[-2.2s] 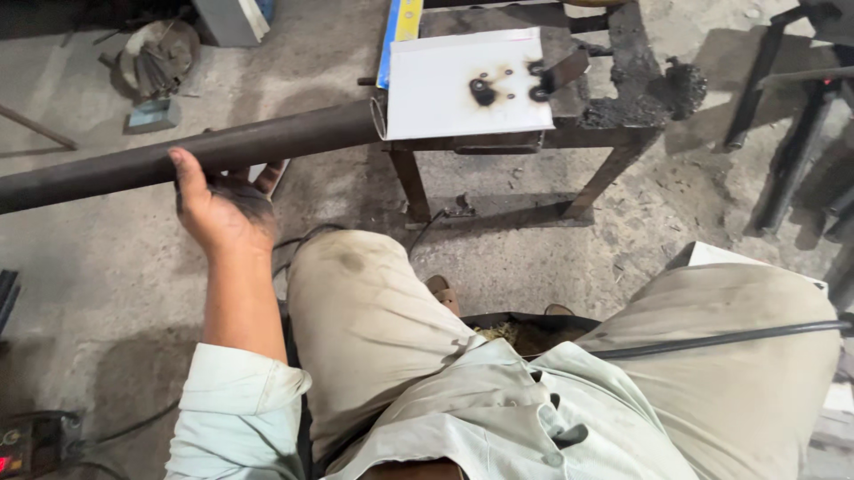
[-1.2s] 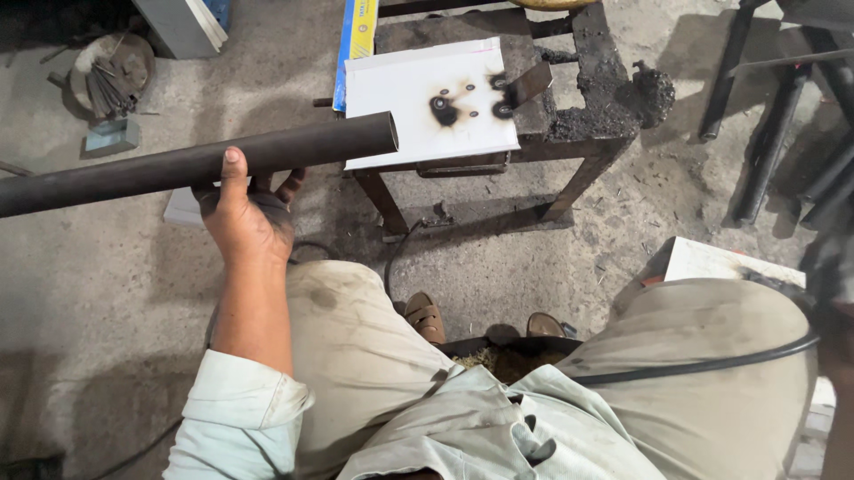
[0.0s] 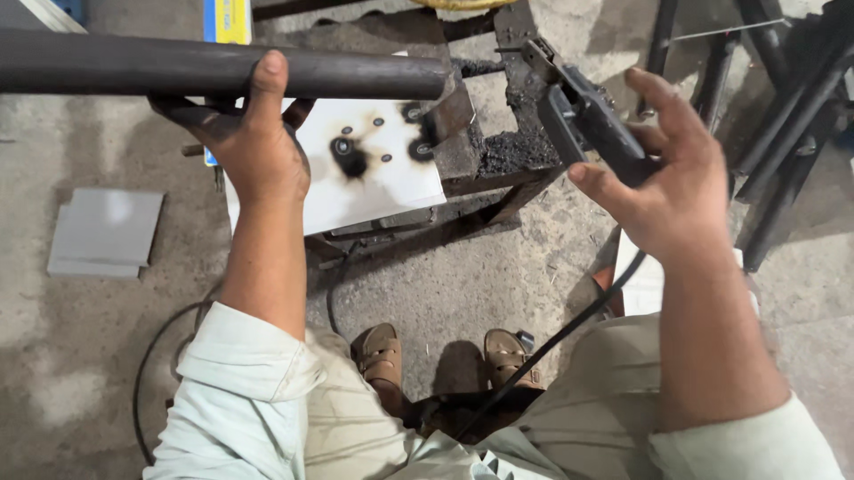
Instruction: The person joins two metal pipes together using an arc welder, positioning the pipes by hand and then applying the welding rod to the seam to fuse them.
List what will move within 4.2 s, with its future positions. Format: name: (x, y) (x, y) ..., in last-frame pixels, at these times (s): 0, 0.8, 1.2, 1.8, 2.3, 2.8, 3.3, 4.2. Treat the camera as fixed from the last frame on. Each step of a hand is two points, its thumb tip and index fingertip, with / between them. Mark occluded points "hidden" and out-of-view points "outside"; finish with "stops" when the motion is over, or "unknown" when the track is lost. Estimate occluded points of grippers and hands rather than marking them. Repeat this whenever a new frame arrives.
dark metal pipe: (220, 69) (361, 72) (371, 76) (374, 78) (375, 80) (380, 84) (382, 88) (390, 88)
black welding electrode holder: (587, 117) (572, 131) (571, 133) (576, 133) (576, 137) (579, 135) (579, 137) (562, 144)
left hand: (269, 67)/(146, 68) (364, 68)/(239, 42) (366, 78)/(278, 43) (364, 73)/(229, 54) (369, 75)/(244, 55) (364, 74)/(256, 52) (360, 77)/(264, 48) (369, 66)/(290, 51)
right hand: (574, 179)/(638, 81) (544, 189)/(603, 103) (548, 189)/(607, 108) (556, 181)/(609, 104) (560, 183)/(610, 109) (561, 182)/(612, 109) (563, 183)/(612, 112) (541, 197)/(595, 118)

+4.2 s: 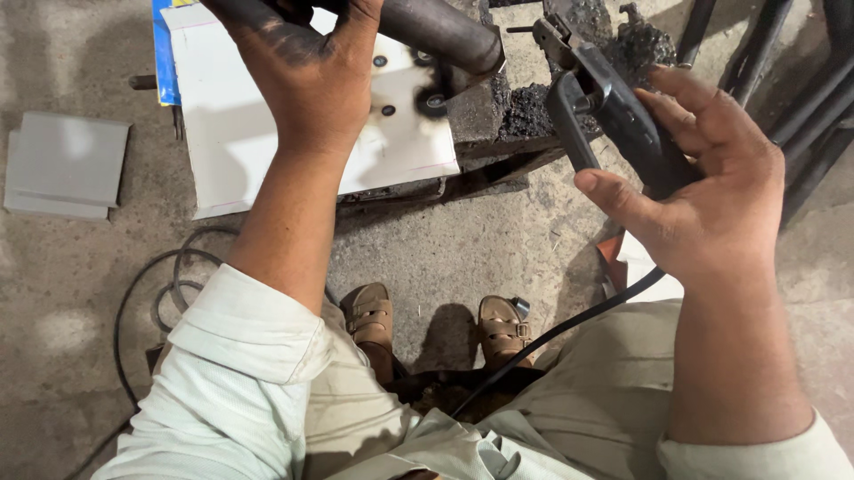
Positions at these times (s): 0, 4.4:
black welding electrode holder: (617, 107) (666, 91)
right hand: (584, 173)/(662, 75) (695, 106)/(721, 38)

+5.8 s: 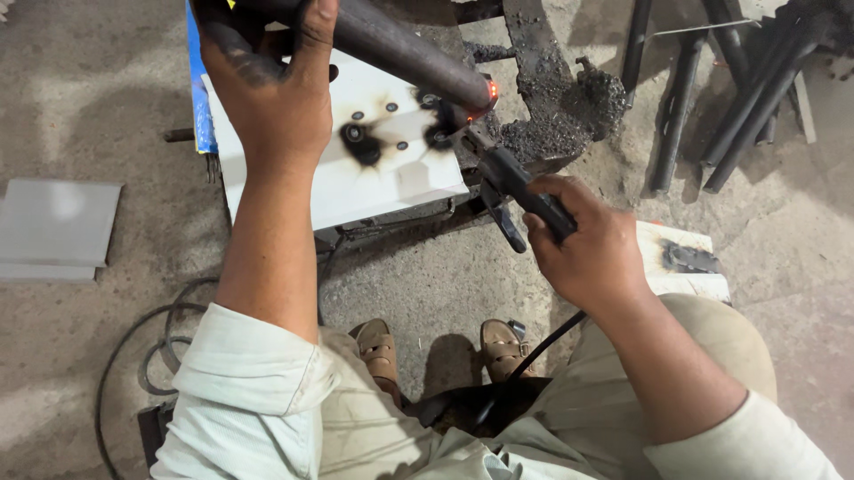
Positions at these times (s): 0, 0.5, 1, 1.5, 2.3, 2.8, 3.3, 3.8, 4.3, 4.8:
dark metal pipe: (360, 29) (383, 21) (398, 29) (402, 38) (370, 48) (374, 65) (376, 79) (320, 126) stops
black welding electrode holder: (518, 187) (524, 187) (533, 187) (544, 178) (555, 162) (557, 163) (569, 153) (665, 152) (616, 131) (639, 142)
left hand: (327, 7)/outside (339, 15)/outside (349, 9)/outside (350, 8)/outside (327, 21)/outside (334, 18)/(282, 12) (331, 11)/(276, 1) (158, 111)/(128, 102) (218, 155)/(212, 155) (217, 148)/(197, 153)
right hand: (532, 219)/(536, 184) (535, 214)/(538, 182) (547, 205)/(555, 175) (557, 199)/(565, 166) (582, 193)/(598, 158) (569, 195)/(581, 164) (633, 176)/(655, 135) (687, 191)/(685, 127) (601, 176)/(702, 96) (602, 167)/(689, 108)

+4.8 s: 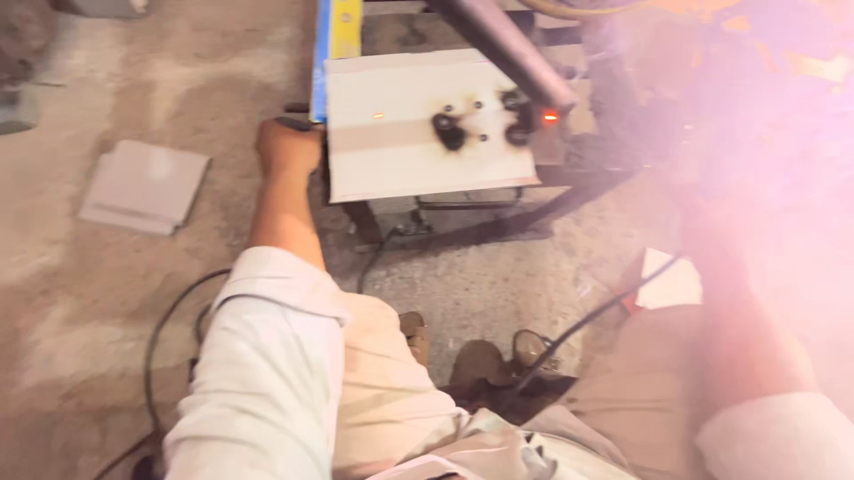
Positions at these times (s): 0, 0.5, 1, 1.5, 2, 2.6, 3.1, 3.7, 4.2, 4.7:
dark metal pipe: (496, 43) (496, 43) (496, 43) (496, 43) (496, 43) (496, 43) (496, 43) (496, 43) outside outside
white metal plate with welded bracket: (427, 124) (427, 124) (427, 124) (427, 124) (427, 124) (427, 124) (427, 124) (427, 124) (427, 124) outside
black welding electrode holder: (712, 164) (729, 179) (682, 179) (628, 219) (618, 267) (616, 266) (638, 269) (730, 259) (749, 228) (753, 227)
long welding rod: hidden hidden (163, 212) (324, 258) (504, 308) (518, 303) (522, 224) (726, 147) (764, 76) (701, 122)
left hand: (321, 125)/(304, 126) (326, 183)/(307, 180) (113, 251)/(101, 261) (384, 272)/(379, 273) (490, 324)/(489, 315) (484, 330)/(503, 314) (409, 255)/(413, 234) (468, 134)/(471, 65) outside outside
right hand: (670, 187)/(764, 141) (678, 192)/(763, 147) (634, 203)/(744, 140) (589, 248)/(660, 171) (592, 293)/(655, 220) (587, 295)/(650, 218) (635, 299)/(624, 225) (740, 271)/(720, 209) (777, 205)/(760, 208) (735, 218)/(756, 206)

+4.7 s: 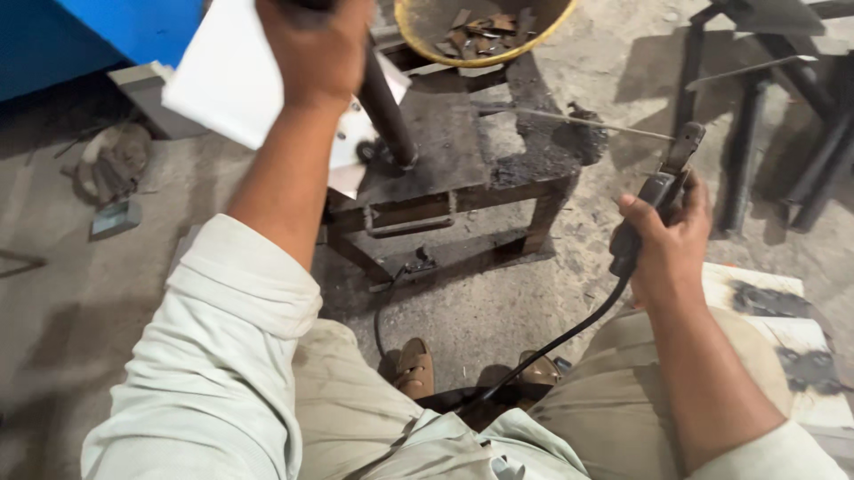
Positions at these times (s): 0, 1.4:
dark metal pipe: (360, 67) (239, 145)
white metal plate with welded bracket: (254, 80) (391, 103)
black welding electrode holder: (654, 203) (551, 256)
long welding rod: (574, 120) (462, 187)
left hand: (386, 6)/(364, 15) (223, 109)/(222, 115)
right hand: (629, 198)/(655, 182) (518, 289)/(567, 203)

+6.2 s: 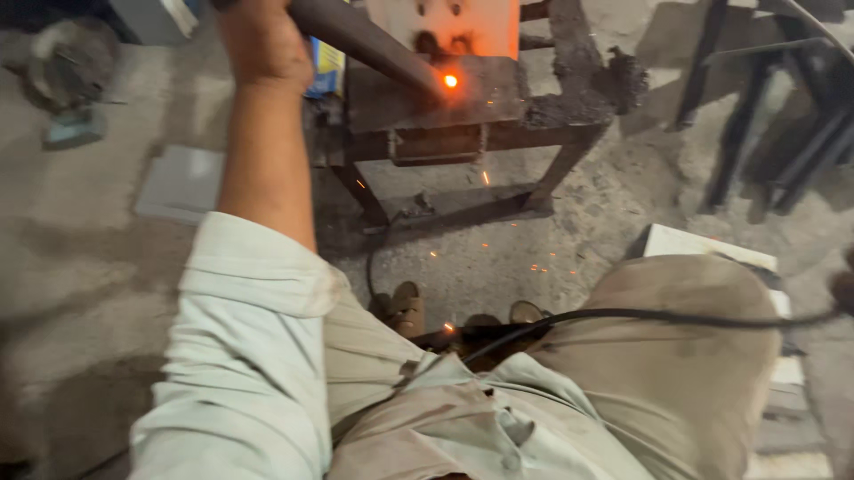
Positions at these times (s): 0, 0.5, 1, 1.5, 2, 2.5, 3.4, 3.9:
dark metal pipe: hidden (258, 40) (353, 89) (445, 138) (477, 240) (482, 236) (469, 230) (476, 239)
white metal plate with welded bracket: hidden (469, 36) (495, 149) (519, 258) (464, 245) (469, 221) (462, 220) (465, 236)
long welding rod: hidden (817, 288) (718, 272) stops

